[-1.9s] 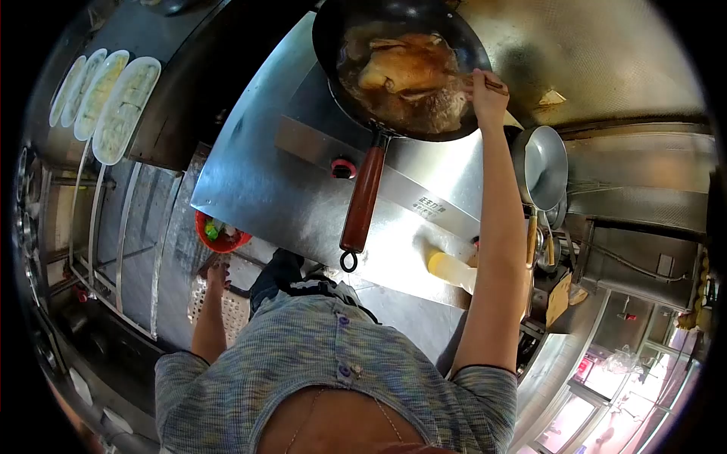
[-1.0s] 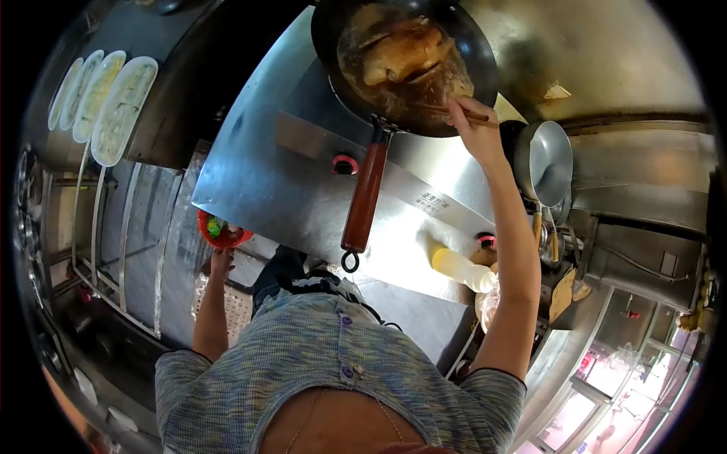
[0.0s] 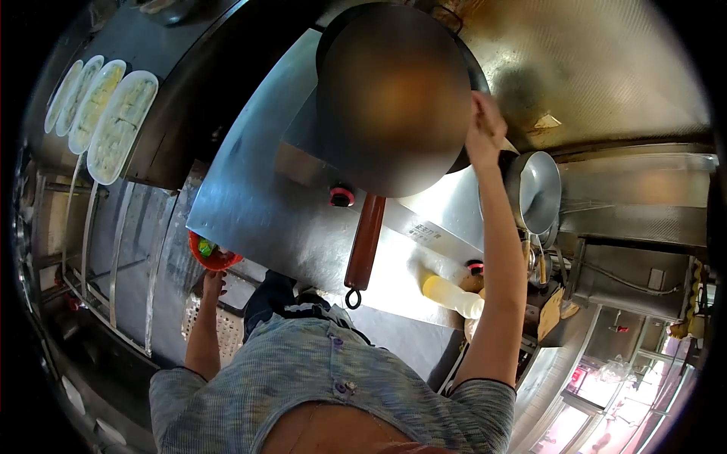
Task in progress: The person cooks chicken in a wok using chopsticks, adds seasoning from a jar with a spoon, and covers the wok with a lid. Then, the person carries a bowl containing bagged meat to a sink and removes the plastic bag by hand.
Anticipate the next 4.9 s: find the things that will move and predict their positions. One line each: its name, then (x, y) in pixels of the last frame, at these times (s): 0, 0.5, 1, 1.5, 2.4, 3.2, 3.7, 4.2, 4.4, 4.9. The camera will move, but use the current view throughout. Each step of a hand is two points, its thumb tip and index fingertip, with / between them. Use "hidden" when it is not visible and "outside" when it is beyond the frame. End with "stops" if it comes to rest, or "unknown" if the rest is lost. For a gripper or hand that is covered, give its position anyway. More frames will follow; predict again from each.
long wooden chopsticks: (480, 113) (455, 141) (450, 138) (462, 96) (485, 139) (470, 200) (525, 223) (534, 213) stops
whole chicken: (403, 100) (400, 103) (400, 90) (400, 90) (407, 92) (422, 96) stops
left hand: (221, 267)/(224, 273) (220, 264)/(224, 270) (221, 258)/(224, 262) (221, 261)/(224, 264) (225, 263)/(227, 268) (320, 223)/(320, 231) (341, 251)/(341, 253) (339, 188)/(343, 197) (325, 177)/(336, 189) (465, 353)/(460, 353)
right hand: (466, 101)/(468, 95) (427, 126)/(429, 117) (437, 126)/(436, 115) (454, 83)/(456, 84) (477, 132)/(476, 131) (481, 237)/(488, 231) (528, 239)/(537, 228) (545, 345)/(550, 339) (506, 368)/(508, 364) (487, 336)/(490, 337)

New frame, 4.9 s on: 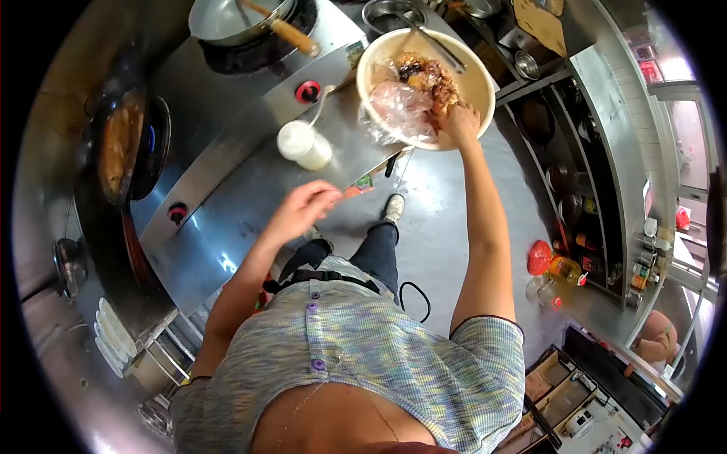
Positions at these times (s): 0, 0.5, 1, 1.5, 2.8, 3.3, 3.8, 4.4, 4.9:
clear plastic bag of meat: (411, 99) (441, 93) (439, 93) (447, 104) (427, 106) (448, 93) (409, 104) (400, 100) (404, 101)
bunch of raw chicken feet and giblets: (434, 86) (434, 86) (436, 95) (437, 95) (423, 87) (420, 61) (342, 5) (124, 125) (92, 135)
left hand: (332, 194)/(338, 199) (456, 93)/(453, 90) (449, 101)/(444, 91) (440, 87)/(442, 82) (426, 88)/(420, 84) (437, 59)/(434, 58) (362, 1)/outside (115, 125)/(117, 122) (85, 140)/(91, 148)
right hand: (445, 114)/(452, 111) (501, 95)/(497, 98) (505, 99)/(502, 99) (514, 108)/(511, 108) (532, 88)/(529, 84) (498, 95)/(493, 92) (422, 111)/(419, 94) (432, 113)/(434, 107) (442, 116)/(447, 115)

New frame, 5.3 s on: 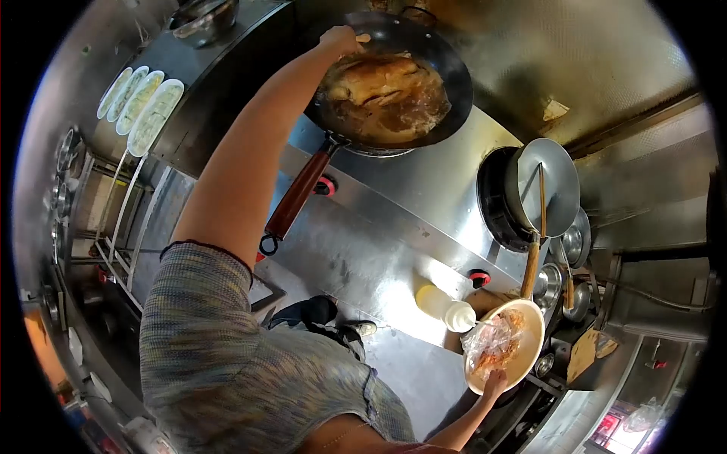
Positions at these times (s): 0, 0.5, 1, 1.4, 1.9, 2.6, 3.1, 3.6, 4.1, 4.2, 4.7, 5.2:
long wooden chopsticks: (543, 199) (543, 199) (543, 199) (543, 199) (544, 197) (444, 125) (414, 117) (414, 115) (419, 117) (419, 117) (420, 106) (374, 87)
bunch of raw chicken feet and giblets: (357, 41) (334, 49) (407, 108) hidden hidden hidden hidden hidden hidden hidden hidden hidden
left hand: (357, 44)/(343, 52) (335, 51)/(325, 49) (407, 104)/(408, 94) (414, 67)/(412, 60) (199, 154)/(206, 157) (202, 198)/(209, 199) (213, 190)/(218, 191) (211, 192)/(216, 193) (214, 190)/(220, 192) (213, 191)/(219, 193) (211, 193)/(217, 195) (192, 263)/(199, 262)
right hand: (494, 371)/(495, 372) (495, 371)/(495, 373) (497, 371)/(496, 374) (553, 350)/(557, 347) (549, 211)/(536, 201) (452, 115)/(444, 112) (418, 106)/(411, 105) (417, 103)/(412, 104) (423, 105)/(417, 106) (423, 104)/(417, 106) (439, 97)/(428, 96) (403, 76)/(383, 69)

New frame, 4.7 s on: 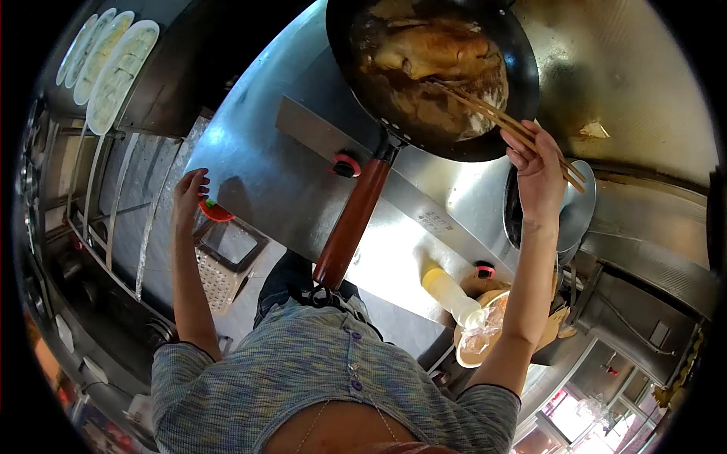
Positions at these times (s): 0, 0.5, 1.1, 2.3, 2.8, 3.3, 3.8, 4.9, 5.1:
long wooden chopsticks: (511, 128) (533, 202) (153, 280) (541, 161) (543, 393) outside (577, 298) (498, 17) (491, 21)
left hand: (200, 171)/(207, 171) (187, 261)/(194, 256) (161, 306)/(166, 301) (176, 268)/(181, 268) (194, 247)/(199, 244) (221, 243)/(226, 240) (241, 276)/(245, 275) (206, 241)/(211, 243) (202, 237)/(207, 239)
right hand: (541, 136)/(525, 123) (590, 203)/(571, 169) (132, 294)/(129, 284) (534, 134)/(528, 126) (563, 358)/(566, 333) outside (574, 279)/(574, 272) (483, 9)/(480, 14) (483, 10)/(483, 22)

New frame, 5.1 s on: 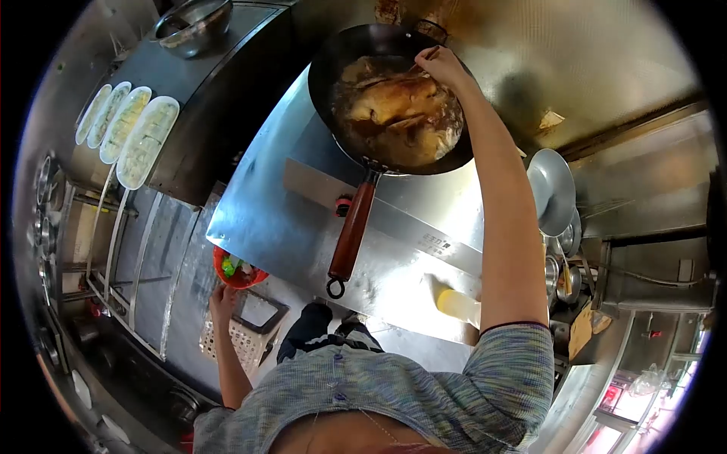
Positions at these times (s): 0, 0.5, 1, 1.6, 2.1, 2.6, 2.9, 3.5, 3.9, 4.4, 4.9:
long wooden chopsticks: (425, 61) (458, 91) (483, 128) (407, 130) (401, 41) (387, 48) (392, 51) (460, 89) (492, 118) (496, 105) (579, 281)
whole chicken: (398, 100) (408, 116) (405, 119) (381, 106) (382, 104) (384, 104) (387, 107) (403, 121) stops
left hand: (227, 286)/(231, 289) (234, 276)/(238, 277) (246, 270)/(250, 272) (243, 274)/(246, 275) (232, 285)/(236, 288) (232, 286)/(236, 288) (236, 282)/(240, 282) (239, 279)/(242, 280) (250, 268)/(254, 270) (244, 278)/(246, 278) (257, 265)/(260, 269)
right hand: (417, 55)/(421, 64) (450, 89)/(453, 93) (480, 118)/(476, 121) (394, 132)/(398, 136) (394, 38)/(393, 38) (372, 48)/(373, 51) (378, 54)/(384, 60) (453, 82)/(453, 89) (490, 111)/(487, 110) (492, 101)/(488, 100) (625, 256)/(608, 273)

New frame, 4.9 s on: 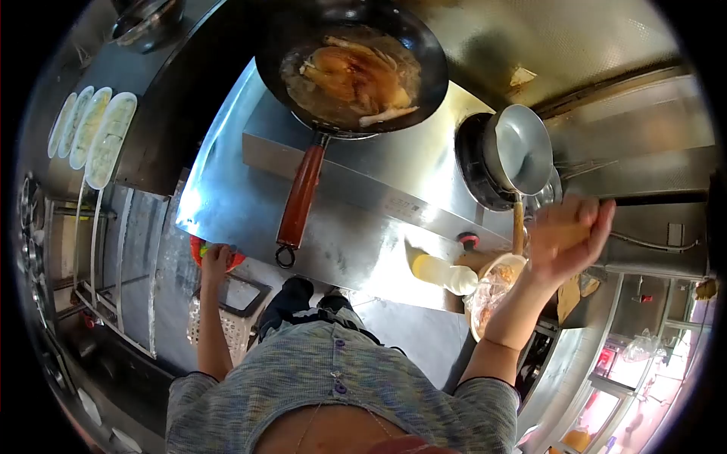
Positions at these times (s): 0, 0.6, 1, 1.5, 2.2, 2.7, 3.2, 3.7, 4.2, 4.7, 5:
long wooden chopsticks: (557, 236) (500, 132) (436, 85) (427, 45) (528, 173) hidden hidden hidden hidden hidden hidden
left hand: (224, 246)/(228, 249) (223, 254)/(225, 256) (221, 255)/(223, 259) (212, 266)/(215, 266) (229, 248)/(231, 251) (256, 257)/(252, 263) (393, 347)/(389, 345) (469, 393)/(467, 389) outside outside outside
right hand: (610, 207)/(591, 226) (532, 124)/(512, 126) (434, 68)/(429, 81) (422, 29)/(427, 39) (515, 159)/(521, 157) (550, 251)/(565, 230) outside outside outside outside outside

